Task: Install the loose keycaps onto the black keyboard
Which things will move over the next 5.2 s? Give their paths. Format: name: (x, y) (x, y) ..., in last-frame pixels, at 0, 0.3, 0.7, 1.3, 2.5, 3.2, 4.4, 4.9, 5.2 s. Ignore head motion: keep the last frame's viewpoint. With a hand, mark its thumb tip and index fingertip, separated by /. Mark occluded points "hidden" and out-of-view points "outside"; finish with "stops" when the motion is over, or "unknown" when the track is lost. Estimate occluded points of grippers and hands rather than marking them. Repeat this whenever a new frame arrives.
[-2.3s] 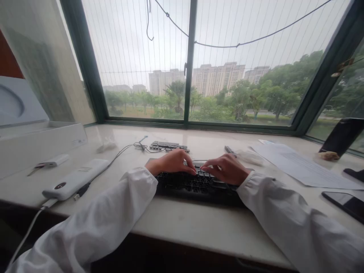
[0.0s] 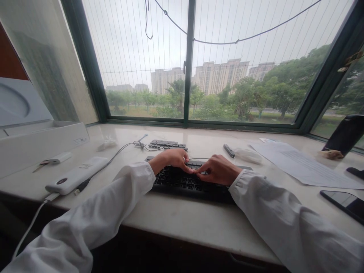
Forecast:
left hand: (192, 175)/(183, 164) (192, 174)/(183, 164) (192, 174)/(183, 165) (176, 149)/(169, 152) (177, 141)/(177, 141) (184, 134)/(183, 134) (185, 173)/(190, 168) stops
right hand: (199, 174)/(193, 173) (200, 174)/(195, 172) (199, 174)/(194, 172) (206, 156)/(203, 154) (214, 158)/(210, 158) (214, 158)/(209, 159) (198, 167)/(198, 166) (199, 168)/(198, 167) (201, 169)/(197, 168)

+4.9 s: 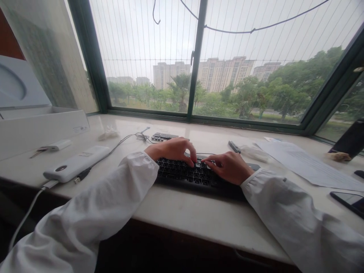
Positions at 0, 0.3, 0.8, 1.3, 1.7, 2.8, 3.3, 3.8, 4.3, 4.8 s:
left hand: (194, 167)/(197, 164) (194, 166)/(197, 164) (197, 167)/(197, 164) (196, 167)/(197, 164) (195, 166)/(196, 161) (194, 166)/(186, 157) (193, 166)/(184, 153) stops
right hand: (206, 162)/(204, 162) (208, 163)/(203, 162) (208, 163)/(204, 162) (208, 163)/(203, 163) (201, 165)/(196, 162) (200, 169)/(202, 172) (198, 169)/(204, 173) (198, 170)/(205, 171) (194, 163)/(197, 163) (193, 164)/(195, 163)

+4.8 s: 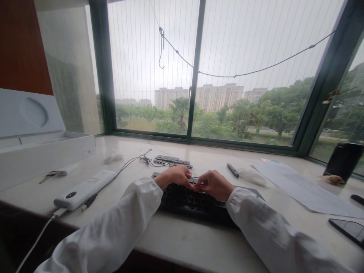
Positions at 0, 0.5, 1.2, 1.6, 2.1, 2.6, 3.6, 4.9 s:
left hand: (194, 190)/(184, 175) (192, 191)/(185, 179) (175, 168)/(176, 171) (176, 163)/(175, 161) (179, 154)/(178, 155) (179, 157)/(178, 158) (184, 158)/(182, 159) (182, 168)/(178, 165)
right hand: (194, 189)/(196, 188) (195, 190)/(195, 190) (205, 173)/(206, 175) (211, 172)/(204, 168) (208, 173)/(206, 171) (207, 176)/(207, 175) stops

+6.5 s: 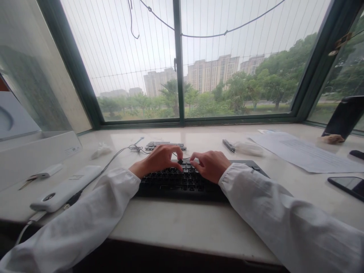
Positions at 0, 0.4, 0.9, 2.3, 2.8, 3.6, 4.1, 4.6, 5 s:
black keycap: (180, 162) (181, 160) (184, 161) (183, 163) (180, 170) stops
left hand: (185, 172)/(181, 160) (189, 169)/(181, 160) (187, 168)/(184, 161) (180, 167)/(185, 163) (179, 174)/(184, 170) (179, 174)/(183, 172) (178, 173)/(183, 173) (180, 172)/(181, 168) (179, 171)/(180, 168)
right hand: (192, 163)/(192, 160) (185, 163)/(187, 166) (186, 162)/(188, 161) (187, 162)/(188, 161) (188, 164)/(188, 162) (188, 165)/(188, 164) (188, 166)/(188, 165) (184, 169)/(183, 167) (183, 170)/(182, 169)

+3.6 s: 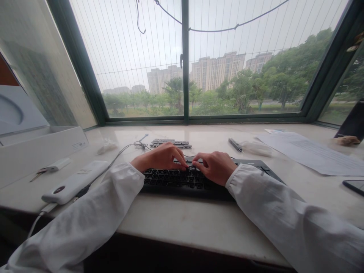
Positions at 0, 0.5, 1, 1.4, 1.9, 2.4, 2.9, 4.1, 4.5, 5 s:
left hand: (186, 171)/(190, 170) (186, 171)/(190, 171) (187, 170)/(188, 166) (186, 169)/(187, 166) (183, 167)/(189, 169) (184, 166)/(186, 166) (183, 168)/(182, 172) (182, 171)/(175, 175) (182, 171)/(174, 174) (178, 153)/(179, 155)
right hand: (195, 163)/(195, 162) (195, 164)/(195, 163) (191, 167)/(189, 164) (189, 168)/(189, 167) (192, 170)/(191, 171) unknown

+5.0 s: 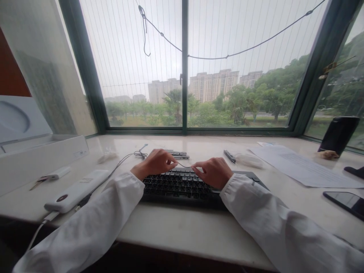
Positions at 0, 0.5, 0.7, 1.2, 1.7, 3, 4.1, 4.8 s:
black keycap: hidden hidden hidden hidden (173, 149) (184, 164) (181, 176) (181, 178)
left hand: (177, 164)/(177, 165) (167, 150)/(163, 154) (169, 147)/(165, 149) (172, 150)/(172, 149) (174, 150)/(173, 149) (184, 167)/(185, 163) (179, 179)/(181, 178) (178, 179)/(181, 179)
right hand: (194, 168)/(193, 168) (199, 165)/(201, 170) (200, 166)/(203, 170) (201, 167)/(204, 172) (201, 167)/(204, 172) (194, 169)/(194, 165) (186, 178)/(187, 176) (186, 179)/(186, 177)

